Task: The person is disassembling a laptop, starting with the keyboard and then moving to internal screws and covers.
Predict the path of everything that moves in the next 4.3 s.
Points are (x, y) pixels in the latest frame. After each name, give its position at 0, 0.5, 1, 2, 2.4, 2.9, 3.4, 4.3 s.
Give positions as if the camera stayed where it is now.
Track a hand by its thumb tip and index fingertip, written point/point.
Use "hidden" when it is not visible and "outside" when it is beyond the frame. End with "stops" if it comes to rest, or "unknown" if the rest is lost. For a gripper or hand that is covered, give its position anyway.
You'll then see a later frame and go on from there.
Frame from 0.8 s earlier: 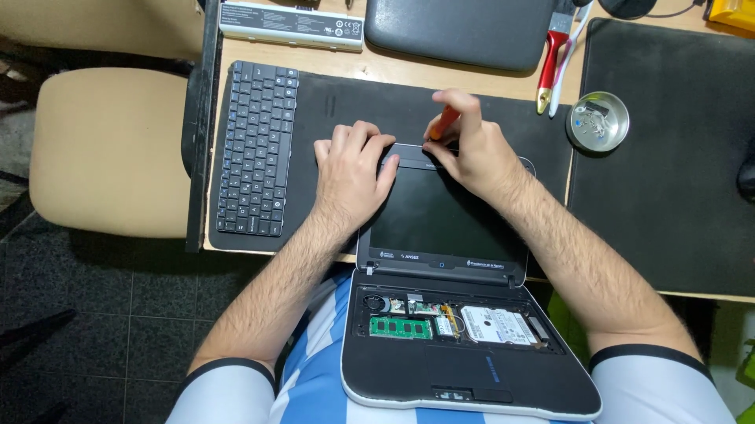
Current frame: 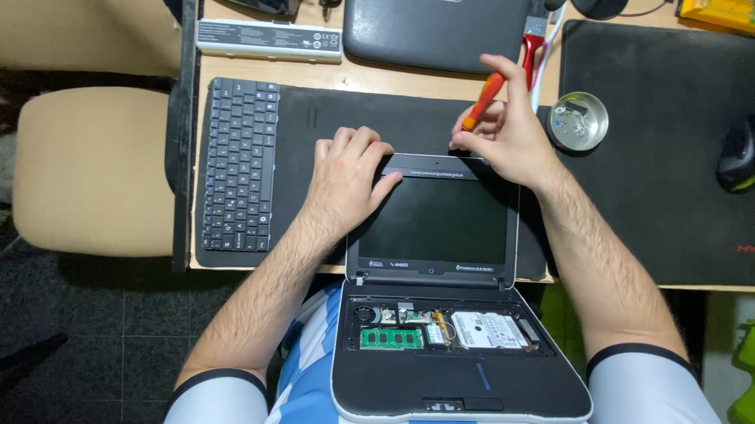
orange-red screwdriver: (480, 105) (500, 117) (495, 122) (465, 114) stops
left hand: (401, 176)/(389, 155) (399, 174)/(391, 154) (398, 175)/(391, 156) (423, 177)/(391, 150) (430, 185)/(389, 152) (422, 186)/(384, 153) (405, 185)/(371, 156) (363, 212)/(352, 194)
right hand: (454, 139)/(477, 63) (469, 151)/(497, 82) (469, 151)/(495, 90) (443, 180)/(458, 157) (454, 186)/(488, 161) (473, 187)/(514, 166) (499, 195)/(523, 175) (511, 217)/(529, 198)

